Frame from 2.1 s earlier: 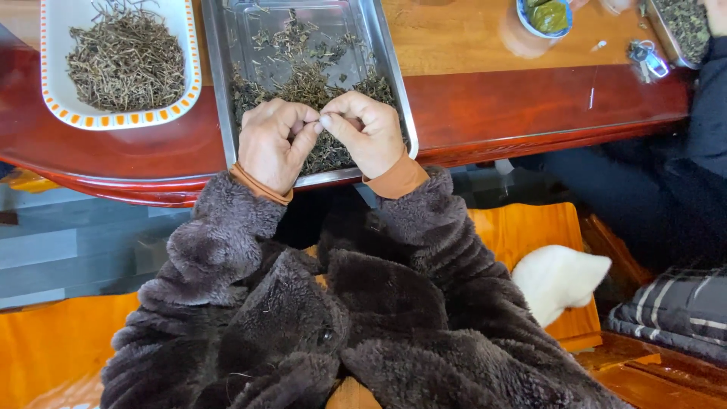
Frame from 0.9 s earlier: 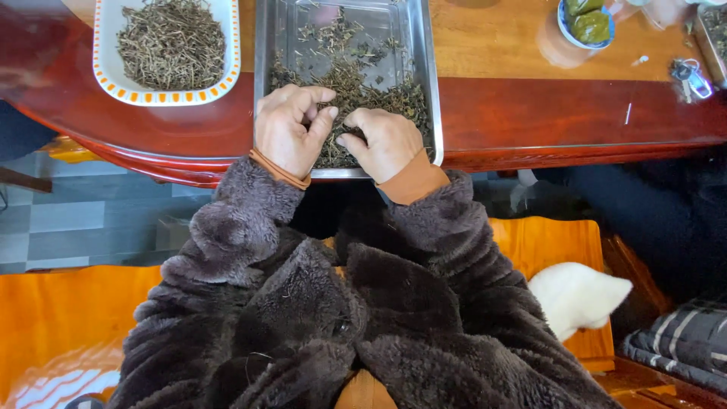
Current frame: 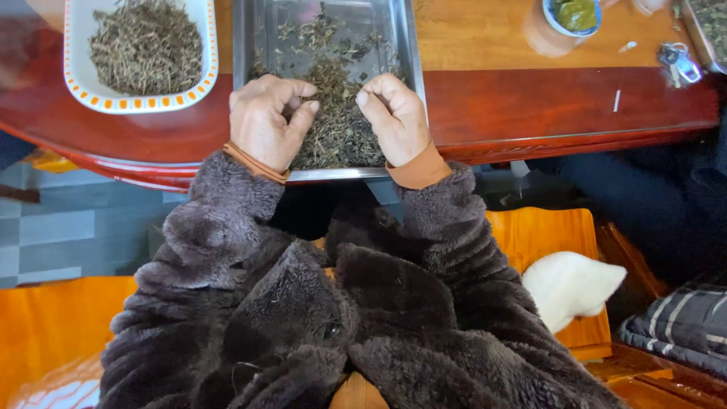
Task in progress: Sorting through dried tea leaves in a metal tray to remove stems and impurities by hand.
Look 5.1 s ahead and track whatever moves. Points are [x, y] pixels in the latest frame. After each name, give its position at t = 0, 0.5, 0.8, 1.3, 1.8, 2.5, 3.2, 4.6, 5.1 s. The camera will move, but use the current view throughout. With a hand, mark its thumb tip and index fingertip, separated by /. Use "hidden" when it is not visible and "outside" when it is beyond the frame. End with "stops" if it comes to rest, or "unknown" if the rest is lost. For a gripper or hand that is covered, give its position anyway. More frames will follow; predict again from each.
left hand: [314, 101]/[313, 91] [310, 105]/[308, 105] [307, 98]/[308, 102] [316, 107]/[307, 114] [324, 125]/[315, 124] [328, 148]/[331, 136] [319, 129]/[314, 129] [276, 103]/[282, 83] [318, 151]/[320, 139]
right hand: [362, 93]/[360, 104] [372, 89]/[367, 93] [374, 89]/[370, 92] [385, 87]/[382, 97] [386, 95]/[384, 93] [385, 110]/[383, 104] [388, 93]/[372, 97] [375, 89]/[365, 109] [380, 89]/[373, 107]

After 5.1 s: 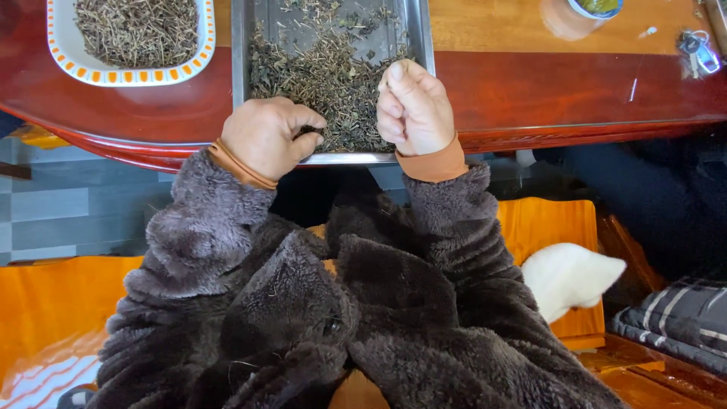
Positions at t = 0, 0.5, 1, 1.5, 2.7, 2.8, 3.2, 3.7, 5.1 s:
left hand: [323, 134]/[326, 121] [314, 114]/[315, 120] [293, 79]/[294, 88] [298, 80]/[296, 89] [283, 73]/[284, 85] [286, 75]/[288, 84] [298, 88]/[295, 94] [302, 94]/[298, 88] [296, 90]/[302, 76]
right hand: [394, 69]/[385, 89] [382, 75]/[373, 82] [364, 83]/[365, 85] [320, 89]/[318, 73] [378, 73]/[373, 62] [384, 71]/[377, 61] [397, 61]/[382, 57] [400, 60]/[382, 76] [379, 89]/[368, 66]

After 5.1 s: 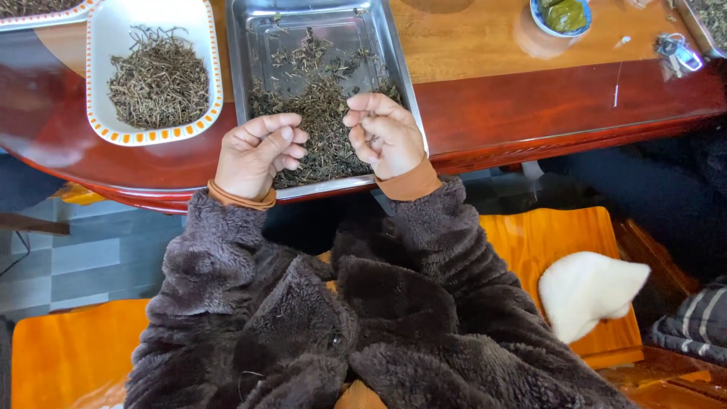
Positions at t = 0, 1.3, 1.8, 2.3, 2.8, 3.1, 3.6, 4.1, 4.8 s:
left hand: [290, 129]/[295, 117] [316, 122]/[307, 111] [311, 120]/[311, 127] [268, 90]/[270, 95] [316, 127]/[308, 116] [312, 131]/[313, 129] [304, 125]/[304, 125] [303, 118]/[302, 125] [301, 112]/[295, 122]
right hand: [364, 120]/[352, 102] [374, 115]/[364, 105] [375, 115]/[364, 105] [376, 114]/[367, 105] [373, 117]/[364, 108] [372, 118]/[362, 109] [372, 118]/[363, 109] [395, 101]/[382, 98] [410, 81]/[398, 92]

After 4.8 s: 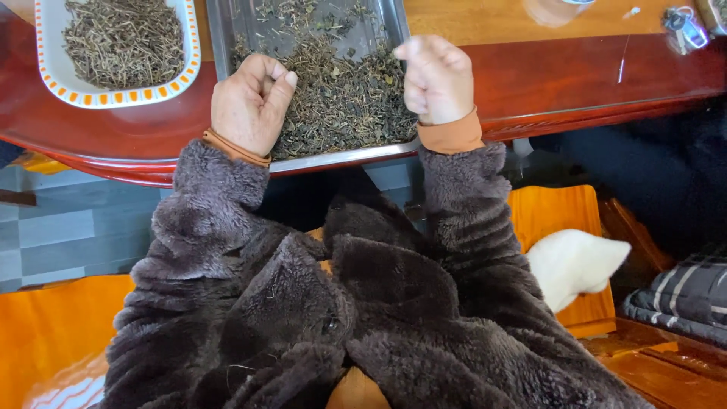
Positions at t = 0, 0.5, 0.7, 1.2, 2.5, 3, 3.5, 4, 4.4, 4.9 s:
small bunch of dried tea leaves: hidden hidden hidden [334, 62] [346, 71] [337, 80] [343, 82] [348, 85] [346, 81] [344, 76]
left hand: [290, 74]/[283, 85] [293, 78]/[285, 91] [291, 77]/[285, 90] [286, 77]/[284, 88] [317, 89]/[313, 96] [310, 86]/[309, 95] [311, 88]/[311, 96] [310, 89]/[311, 98] [309, 88]/[308, 103] [273, 68]/[275, 79]
right hand: [414, 42]/[399, 54] [340, 65]/[349, 65] [337, 55]/[340, 57] [343, 52]/[336, 62] [344, 45]/[341, 64] [330, 55]/[337, 71] [329, 50]/[337, 73] [346, 32]/[320, 58] [305, 84]/[309, 83] [350, 32]/[337, 43]

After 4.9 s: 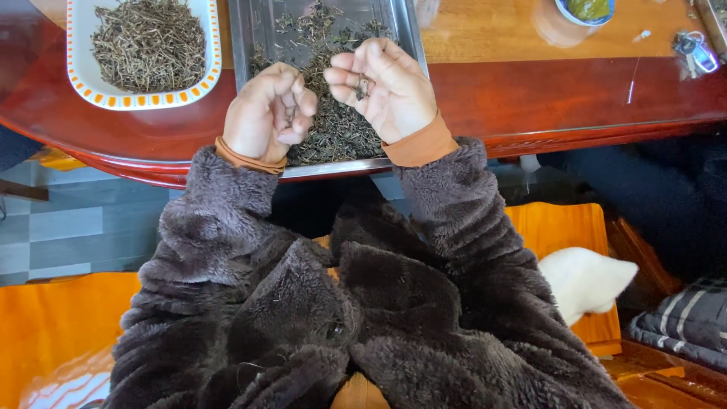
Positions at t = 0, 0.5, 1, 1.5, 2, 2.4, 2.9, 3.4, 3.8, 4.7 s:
small bunch of dried tea leaves: [361, 89] [354, 88] [347, 79] hidden hidden hidden hidden hidden hidden hidden
left hand: [294, 79]/[295, 89] [348, 102]/[347, 87] [338, 94]/[332, 92] [334, 93]/[325, 91] [335, 101]/[328, 103] [327, 84]/[330, 66] [271, 46]/[269, 62] [260, 57]/[261, 71] [288, 67]/[295, 80] [334, 84]/[333, 69]
right hand: [370, 48]/[357, 57] [373, 51]/[357, 65] [361, 63]/[348, 50] [333, 80]/[329, 57] [348, 60]/[351, 48] [331, 80]/[340, 46] [371, 45]/[366, 25] [342, 86]/[334, 83] [334, 94]/[338, 97] [338, 71]/[338, 83]

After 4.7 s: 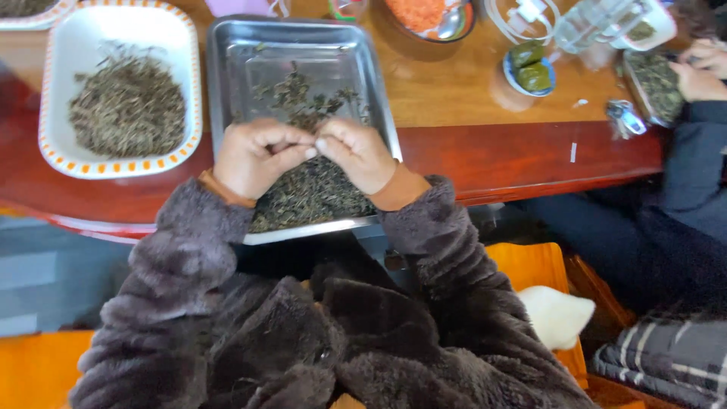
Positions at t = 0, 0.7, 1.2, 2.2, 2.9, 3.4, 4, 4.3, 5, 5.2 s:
left hand: [315, 149]/[314, 137] [253, 117]/[258, 123] [144, 66]/[134, 72] [301, 153]/[300, 149] [308, 145]/[309, 143] [299, 151]/[302, 138] [300, 149]/[303, 136] [290, 134]/[298, 125] [280, 134]/[291, 120] [280, 134]/[292, 119]
right hand: [319, 138]/[318, 148] [327, 137]/[330, 125] [342, 138]/[343, 133] [333, 153]/[329, 146] [339, 145]/[335, 142] [340, 146]/[340, 148] [343, 141]/[344, 145] [347, 135]/[342, 135] [320, 135]/[326, 134] [309, 135]/[320, 134]

